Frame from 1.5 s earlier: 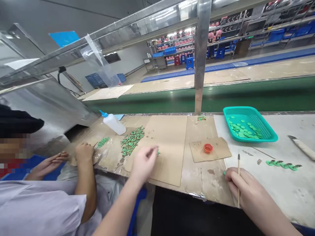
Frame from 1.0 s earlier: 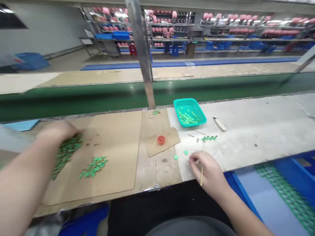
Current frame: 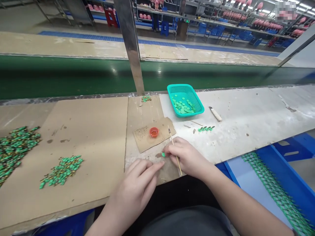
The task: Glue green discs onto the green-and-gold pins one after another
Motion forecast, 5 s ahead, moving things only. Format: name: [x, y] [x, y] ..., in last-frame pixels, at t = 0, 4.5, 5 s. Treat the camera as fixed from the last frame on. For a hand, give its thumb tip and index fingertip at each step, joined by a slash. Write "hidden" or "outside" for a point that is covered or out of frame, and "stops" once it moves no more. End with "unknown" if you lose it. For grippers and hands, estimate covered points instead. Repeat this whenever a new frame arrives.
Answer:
wooden glue applicator stick: [175, 153] [170, 126] [172, 152]
right hand: [171, 153]/[166, 159] [155, 129]/[153, 133] [169, 151]/[165, 149]

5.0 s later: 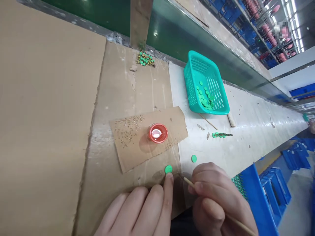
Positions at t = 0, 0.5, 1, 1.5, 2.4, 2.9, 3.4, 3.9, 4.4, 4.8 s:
wooden glue applicator stick: [219, 209] [215, 206] [212, 205] [227, 188] [216, 204] [228, 182] [233, 180] [224, 187] [209, 171] [201, 173]
green disc: [169, 169] [169, 169] [169, 169] [169, 169] [169, 169] [169, 169] [169, 169] [165, 181] [170, 183] [168, 181]
green-and-gold pin: hidden hidden hidden hidden [168, 232] [173, 194] [175, 188] stops
right hand: [206, 198]/[194, 188] [199, 196]/[186, 189] [197, 199]/[184, 190] [202, 178]/[198, 168] [204, 204]/[203, 207] [223, 199]/[227, 197] [224, 191]/[232, 197] [216, 196]/[216, 204] [199, 198]/[197, 208] [198, 200]/[193, 211]

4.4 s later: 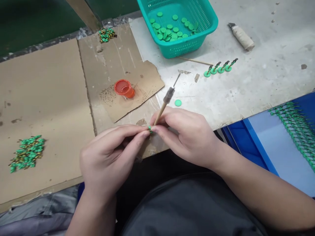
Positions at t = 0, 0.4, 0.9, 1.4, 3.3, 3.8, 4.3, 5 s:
wooden glue applicator stick: [164, 105] [150, 107] [176, 91] [166, 98] [182, 104] [186, 104] [187, 106] [177, 106]
green disc: [151, 129] [150, 129] [149, 128] [149, 129] hidden [147, 211] outside [142, 133]
green-and-gold pin: [149, 130] [148, 130] [147, 129] [147, 130] hidden hidden hidden [137, 136]
right hand: [152, 127]/[151, 134] [149, 128]/[149, 137] [154, 120]/[159, 129] [151, 121]/[152, 129] [164, 118]/[165, 123] [163, 120]/[167, 123] [164, 122]/[167, 124] [157, 131]/[159, 138]

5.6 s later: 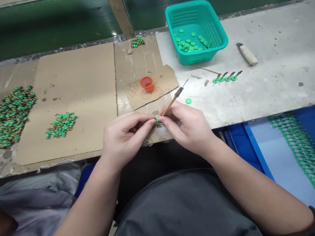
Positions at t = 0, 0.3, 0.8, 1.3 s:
wooden glue applicator stick: [173, 100] [171, 103] [163, 101] [240, 103]
right hand: [160, 117]/[162, 123] [159, 118]/[160, 123] [158, 117]/[157, 123] [199, 116]/[199, 117]

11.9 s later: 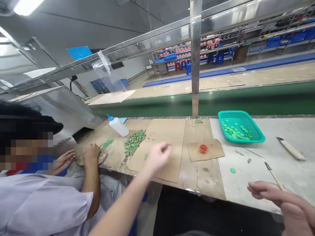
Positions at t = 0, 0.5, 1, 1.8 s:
wooden glue applicator stick: hidden [272, 180] [227, 172] [232, 173]
green disc: [233, 170] [233, 170] [227, 171] [217, 172]

